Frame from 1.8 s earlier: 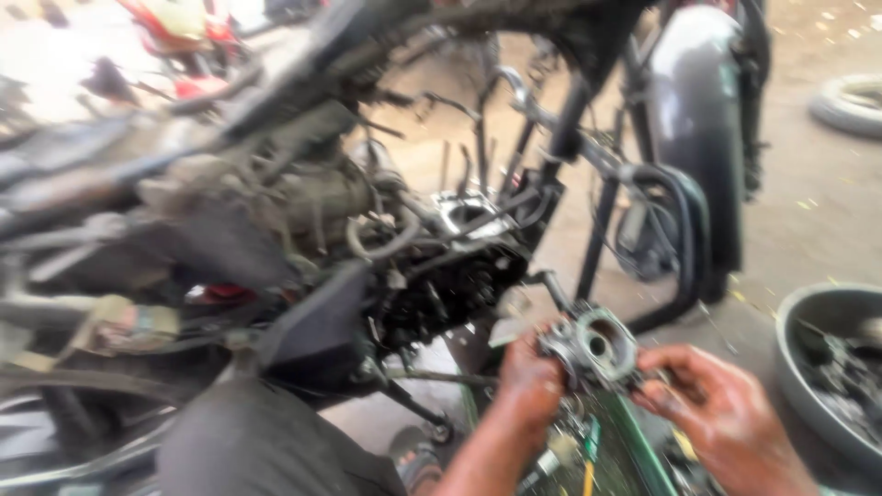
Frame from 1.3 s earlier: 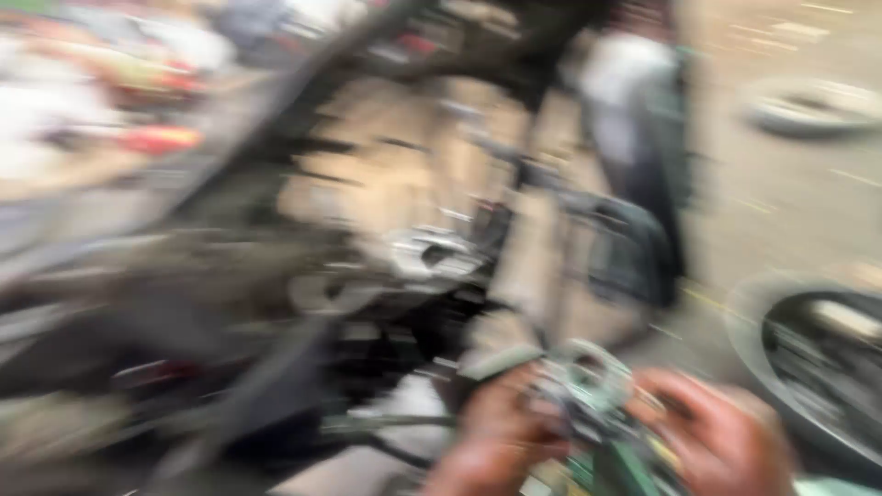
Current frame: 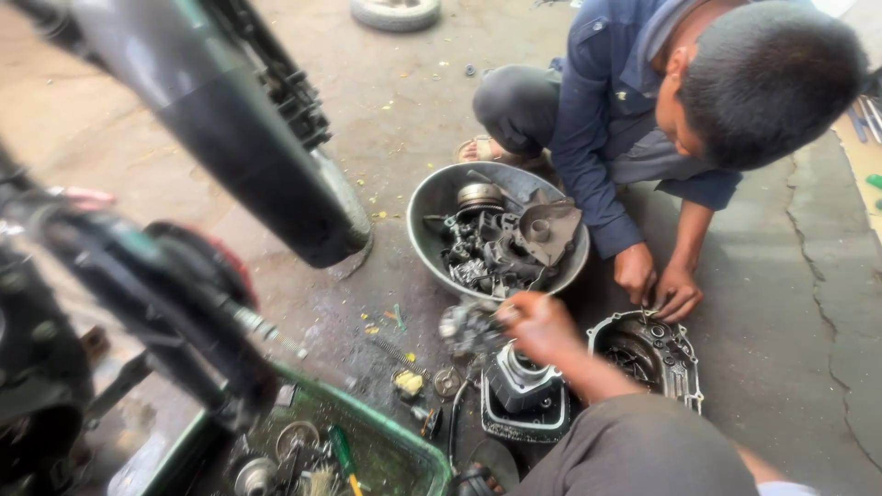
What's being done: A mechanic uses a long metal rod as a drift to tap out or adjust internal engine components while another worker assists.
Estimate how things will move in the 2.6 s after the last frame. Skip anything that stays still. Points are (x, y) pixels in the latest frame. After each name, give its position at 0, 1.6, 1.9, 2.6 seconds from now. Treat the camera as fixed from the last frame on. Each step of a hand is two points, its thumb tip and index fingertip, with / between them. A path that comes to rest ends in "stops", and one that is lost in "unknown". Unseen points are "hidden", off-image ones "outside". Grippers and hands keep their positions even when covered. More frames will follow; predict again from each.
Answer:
small metal carburetor: (471, 328) (458, 342) stops
engine crankcase cover: (644, 361) (605, 359) (624, 359) (762, 249)
right hand: (495, 314)/(498, 317) (612, 398)/(636, 408) (613, 406)/(609, 412) (814, 365)/(793, 349)

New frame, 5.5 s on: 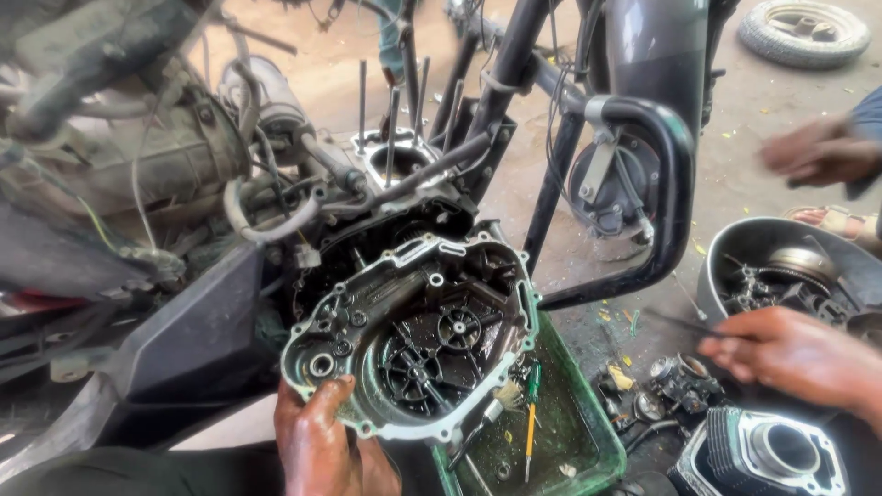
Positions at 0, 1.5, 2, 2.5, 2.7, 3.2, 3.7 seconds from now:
engine crankcase cover: (411, 338) hidden (408, 323) (394, 319) (401, 329) (400, 339) (395, 337)
long metal rod: (475, 473) (475, 473) (478, 448) (509, 434) (554, 418) (600, 370) (654, 262)
thin flat metal blade: (682, 324) (570, 424) (542, 410) stops
right hand: (727, 353)/(714, 347) (558, 438)/(564, 443) (488, 479)/(501, 455) (561, 446)/(552, 436) (597, 443)/(590, 434) (588, 407)/(573, 409) (585, 299)/(601, 281)

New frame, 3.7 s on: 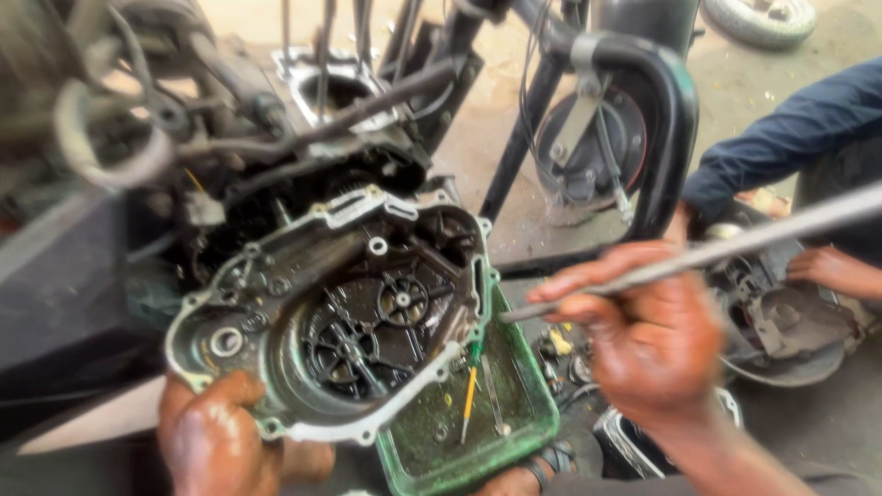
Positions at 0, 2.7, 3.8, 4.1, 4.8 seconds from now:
long metal rod: (682, 262) (701, 330) (688, 249) (673, 206) (679, 225)
left hand: (255, 380)/(252, 334) (252, 452)/(229, 414) (249, 377)/(213, 328) (251, 376)/(214, 330) (245, 379)/(205, 330)
right hand: (573, 294)/(594, 273) (517, 311)/(524, 316) (527, 269)/(532, 271) (513, 263)/(522, 267) (506, 249)/(511, 255)

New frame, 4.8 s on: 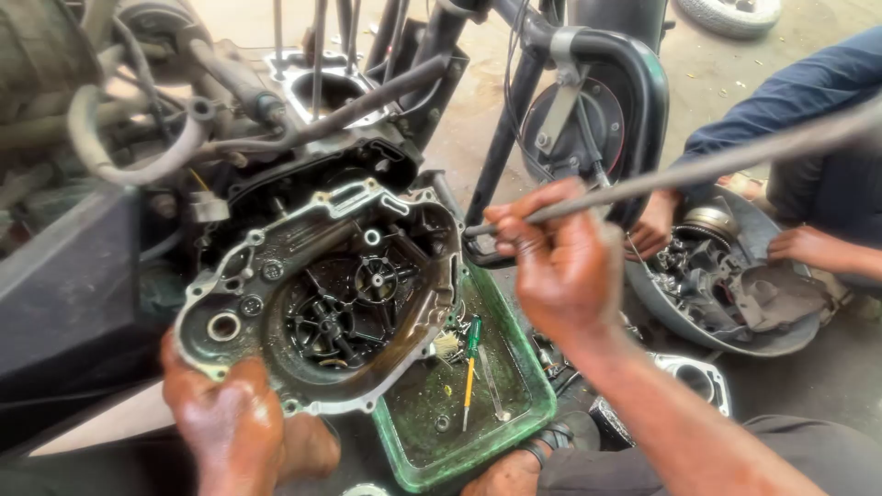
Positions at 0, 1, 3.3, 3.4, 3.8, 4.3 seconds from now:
long metal rod: (655, 182) (559, 229) (570, 238) (574, 239) (598, 219) (623, 209)
right hand: (496, 217)/(501, 222) (484, 266)/(488, 263) (491, 267)/(494, 268) (492, 269)/(496, 271) (501, 257)/(505, 255) (504, 257)/(513, 251)

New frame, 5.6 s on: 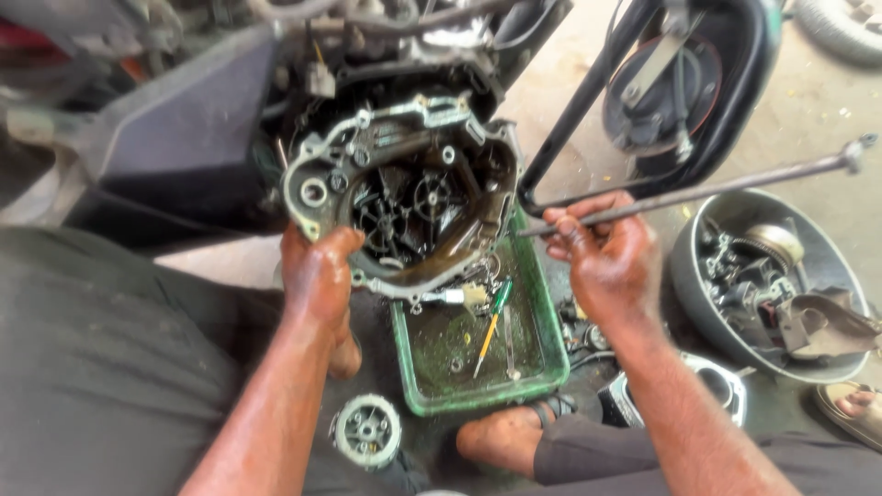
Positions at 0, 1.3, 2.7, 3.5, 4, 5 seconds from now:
long metal rod: (689, 194) (747, 194) (739, 184) (652, 208) (625, 225) (626, 194)
left hand: (353, 237)/(343, 212) (338, 251)/(338, 249) (343, 242)/(333, 226) (340, 246)/(331, 225) (340, 244)/(328, 215) (338, 240)/(318, 215)
right hand: (567, 217)/(571, 215) (618, 193)/(624, 192) (619, 167)/(626, 174) (558, 212)/(557, 213) (551, 208)/(550, 213) (538, 210)/(544, 213)

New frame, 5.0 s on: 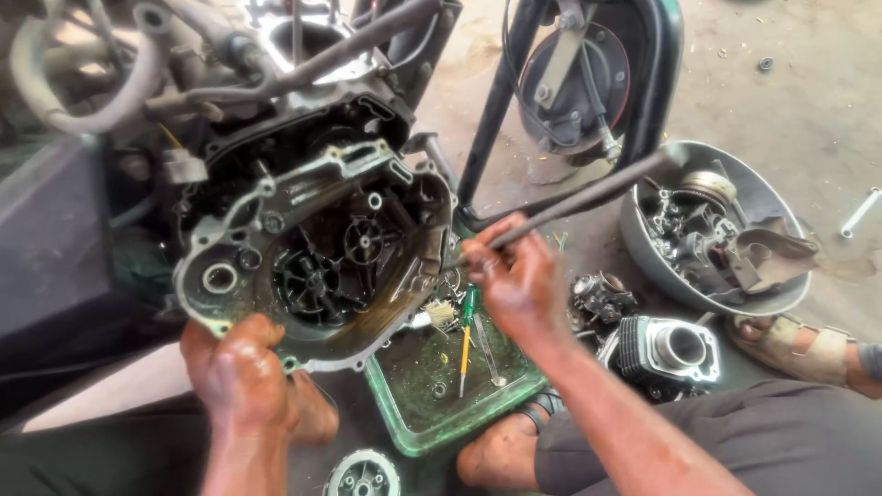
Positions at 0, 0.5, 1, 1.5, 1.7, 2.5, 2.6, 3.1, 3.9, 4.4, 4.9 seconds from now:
engine crankcase cover: (320, 258) (313, 252) (312, 260) (317, 249) (322, 254) (306, 262) (310, 256) (305, 261) (311, 252) (306, 256) (303, 263)
long metal rod: (565, 207) (642, 236) (628, 211) (555, 198) (633, 217) (579, 212) (650, 224) (533, 216) (633, 297) (656, 245) (581, 249)
right hand: (477, 243)/(484, 245) (491, 222)/(498, 227) (493, 211)/(499, 216) (479, 220)/(483, 227) (505, 207)/(508, 214) (479, 227)/(484, 230) (495, 215)/(501, 220) (456, 267)/(459, 269) (493, 255)/(496, 256) (497, 232)/(500, 232) (474, 257)/(478, 264)

